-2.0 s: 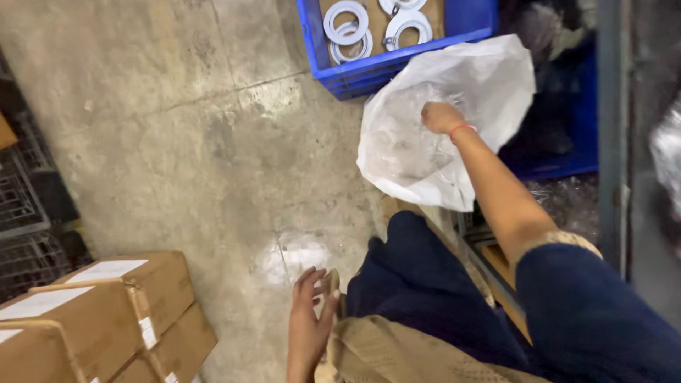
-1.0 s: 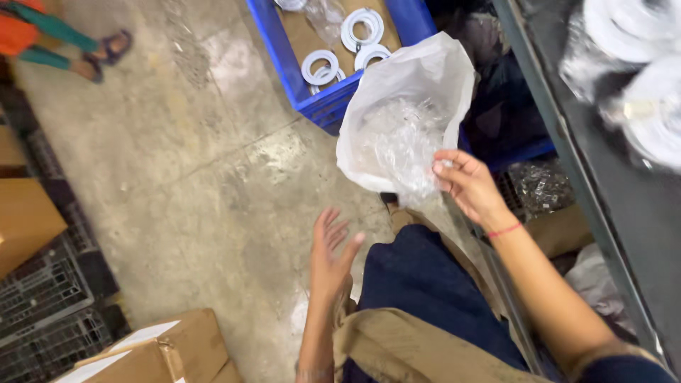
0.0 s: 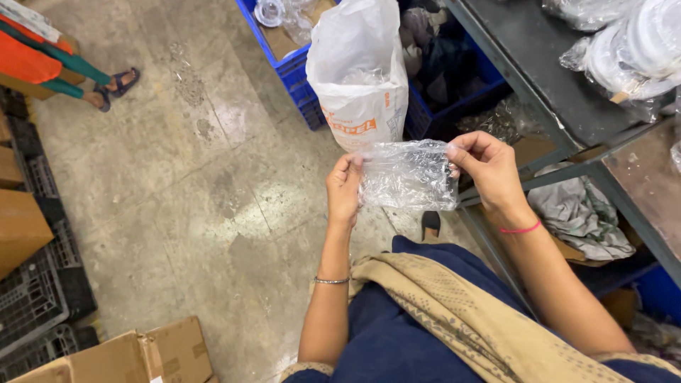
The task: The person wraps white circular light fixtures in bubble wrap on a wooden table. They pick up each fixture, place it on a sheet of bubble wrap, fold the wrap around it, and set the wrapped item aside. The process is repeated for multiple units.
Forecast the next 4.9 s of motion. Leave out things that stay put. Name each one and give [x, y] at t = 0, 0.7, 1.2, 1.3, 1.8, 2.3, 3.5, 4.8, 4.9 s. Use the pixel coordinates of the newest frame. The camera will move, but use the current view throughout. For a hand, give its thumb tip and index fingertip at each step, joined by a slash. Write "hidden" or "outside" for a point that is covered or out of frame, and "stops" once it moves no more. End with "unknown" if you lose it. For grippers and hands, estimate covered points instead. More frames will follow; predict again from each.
clear bubble wrap pouch: [409, 176] [361, 117] [385, 129] [387, 131] [387, 131] hidden hidden hidden hidden
clear bubble wrap pouch: hidden hidden hidden hidden hidden [382, 159] [371, 157] [498, 176] [515, 181]
left hand: [359, 157]/[368, 159] [346, 206]/[331, 190] [329, 261]/[325, 255] [342, 265]/[338, 258] [331, 285]/[326, 282] [334, 222]/[326, 214] [327, 236]/[318, 229] [460, 177]/[482, 161] [489, 186]/[511, 171]
right hand: [450, 150]/[450, 148] [399, 132]/[386, 134] [388, 157]/[381, 151] [383, 179]/[380, 177] [377, 184]/[374, 180] [408, 155]/[404, 148] [374, 158]/[370, 154] [563, 201]/[587, 170] [586, 232]/[587, 214]

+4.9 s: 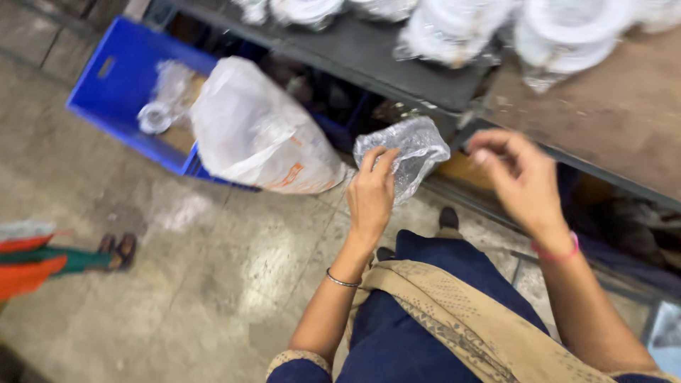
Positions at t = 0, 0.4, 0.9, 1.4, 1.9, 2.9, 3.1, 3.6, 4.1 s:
clear bubble wrap pouch: [404, 154] [515, 167] [628, 154] [605, 175] [600, 139] [584, 132] [572, 130] [573, 120] [598, 115]
left hand: [389, 169]/[396, 149] [560, 242]/[586, 218] [667, 263]/outside [542, 115]/[532, 121] [546, 118]/[527, 122] [634, 176]/[645, 121] [615, 176]/[629, 126] [598, 157]/[615, 121] [620, 159]/[656, 125]
right hand: [475, 164]/[469, 149] [499, 178]/[536, 136] [571, 148]/[633, 90] [608, 201]/[644, 128] [624, 175]/[661, 134] outside outside outside outside

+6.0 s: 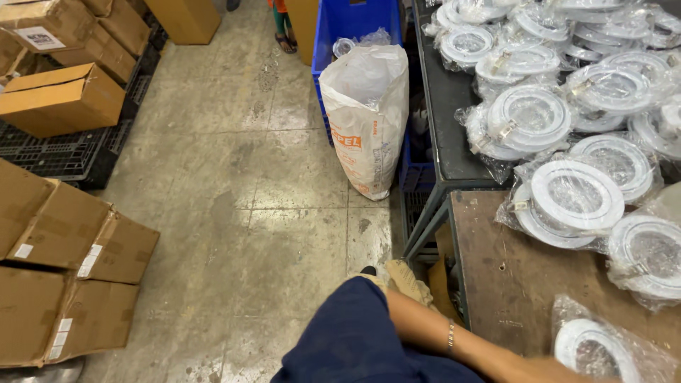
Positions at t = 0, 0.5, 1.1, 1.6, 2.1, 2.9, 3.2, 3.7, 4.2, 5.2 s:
clear bubble wrap pouch: [601, 346] [596, 331] [600, 367] [585, 367] outside outside outside outside outside outside
white ring light fixture: [596, 356] [595, 340] [597, 362] [601, 362] [626, 381] outside outside outside outside outside
left hand: outside outside/[597, 362] outside [532, 355]/outside outside outside outside outside outside outside

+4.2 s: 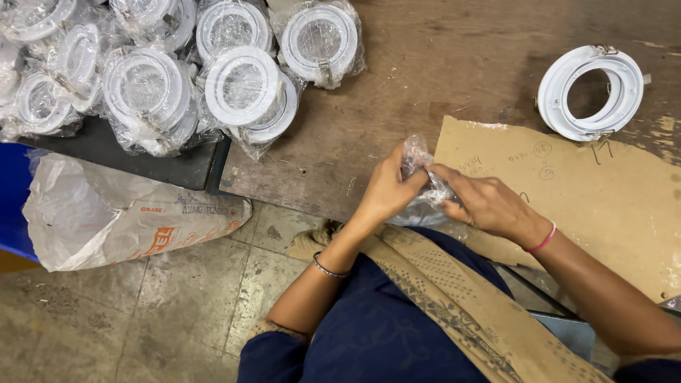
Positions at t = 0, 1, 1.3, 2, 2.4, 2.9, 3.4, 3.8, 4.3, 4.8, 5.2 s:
clear bubble wrap pouch: [426, 189] [430, 191] [429, 191] [434, 198] [438, 193] [433, 196] [431, 195] [447, 206] [447, 205] [448, 206] [453, 203]
white ring light fixture: [422, 211] [428, 207] [425, 209] [424, 209] [429, 213] [433, 215] [429, 215] [443, 224] [442, 224] [447, 220] [450, 218]
left hand: [422, 171]/[417, 153] [424, 211]/[419, 156] [434, 196]/[432, 165] [439, 177]/[434, 161] [440, 165]/[429, 155] [431, 167]/[420, 159] [418, 181]/[405, 143] [444, 205]/[443, 191] [443, 200]/[437, 166] [440, 199]/[433, 147] [442, 201]/[436, 135]
right hand: [441, 204]/[431, 163] [472, 203]/[455, 169] [463, 209]/[450, 169] [459, 207]/[446, 168] [450, 208]/[444, 166] [446, 202]/[443, 184] [456, 197]/[454, 183] [462, 206]/[460, 181] [456, 203]/[454, 183] [470, 187]/[453, 172] [458, 164]/[454, 162]

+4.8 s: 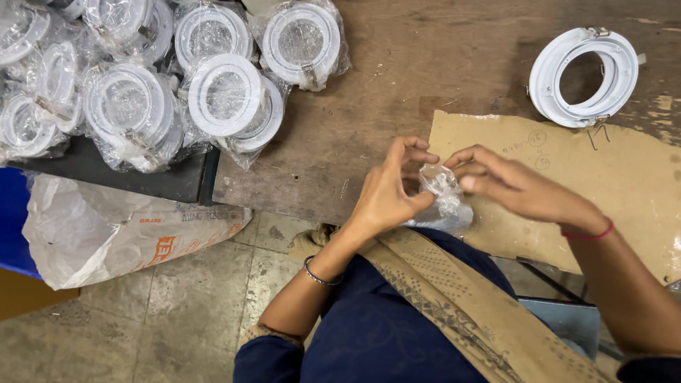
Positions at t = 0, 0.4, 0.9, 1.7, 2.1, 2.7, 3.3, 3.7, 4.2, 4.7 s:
clear bubble wrap pouch: [442, 202] [446, 199] [430, 201] [432, 205] [432, 208] [435, 208] [435, 209] [424, 204] [456, 124] [347, 18]
white ring light fixture: [441, 216] [443, 214] [426, 208] [430, 207] [431, 212] [435, 210] [436, 209] [424, 206] [456, 122] [347, 14]
left hand: [433, 195]/[422, 143] [435, 197]/[425, 131] [419, 174]/[423, 164] [418, 197]/[422, 185] [421, 188]/[420, 185] [431, 192]/[418, 184] [438, 181]/[439, 170] [423, 176]/[421, 149] [357, 172]/[351, 159] [299, 236]/[298, 227]
right hand: [462, 181]/[445, 166] [449, 159]/[445, 157] [458, 194]/[435, 188] [445, 194]/[429, 163] [439, 187]/[430, 174] [444, 190]/[432, 178] [453, 200]/[448, 174] [436, 190]/[434, 168] [486, 93]/[489, 80] [377, 5]/outside

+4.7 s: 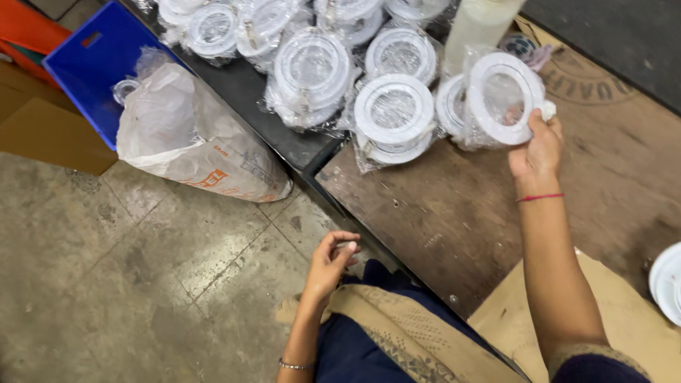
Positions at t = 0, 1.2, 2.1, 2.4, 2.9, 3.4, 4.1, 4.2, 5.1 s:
left hand: [352, 246]/[354, 238] [242, 262]/[241, 258] [199, 277]/[203, 277] [197, 273]/[203, 275] [211, 280]/[217, 284] [254, 319]/[256, 320] [179, 258]/[181, 255] [176, 259]/[178, 255] [250, 325]/[249, 322]

